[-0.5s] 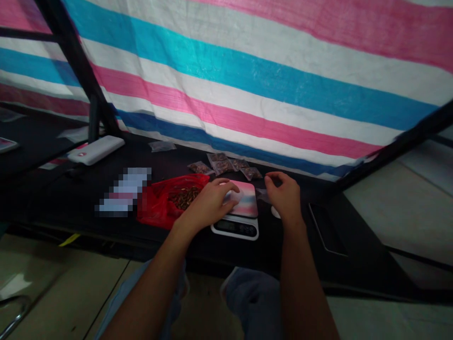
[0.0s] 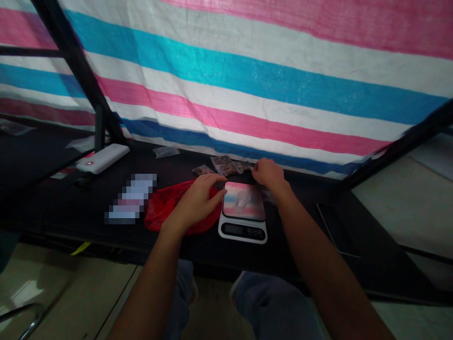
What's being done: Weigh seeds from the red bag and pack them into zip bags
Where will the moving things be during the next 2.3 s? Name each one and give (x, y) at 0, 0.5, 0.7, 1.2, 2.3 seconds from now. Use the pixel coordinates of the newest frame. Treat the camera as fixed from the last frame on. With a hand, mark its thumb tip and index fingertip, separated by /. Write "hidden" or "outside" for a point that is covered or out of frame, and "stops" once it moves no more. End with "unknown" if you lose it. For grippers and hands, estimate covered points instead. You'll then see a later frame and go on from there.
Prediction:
empty clear zip bag: (243, 198) (231, 171) (221, 189) (212, 198) (217, 208)
left hand: (225, 190)/(228, 181) (224, 180)/(220, 188) (219, 183)/(209, 197) (220, 191)/(211, 202) (221, 220)/(213, 201)
right hand: (255, 172)/(255, 172) (237, 174)/(238, 175) (217, 190)/(222, 195) (210, 201)/(215, 205) (224, 206)/(226, 213)

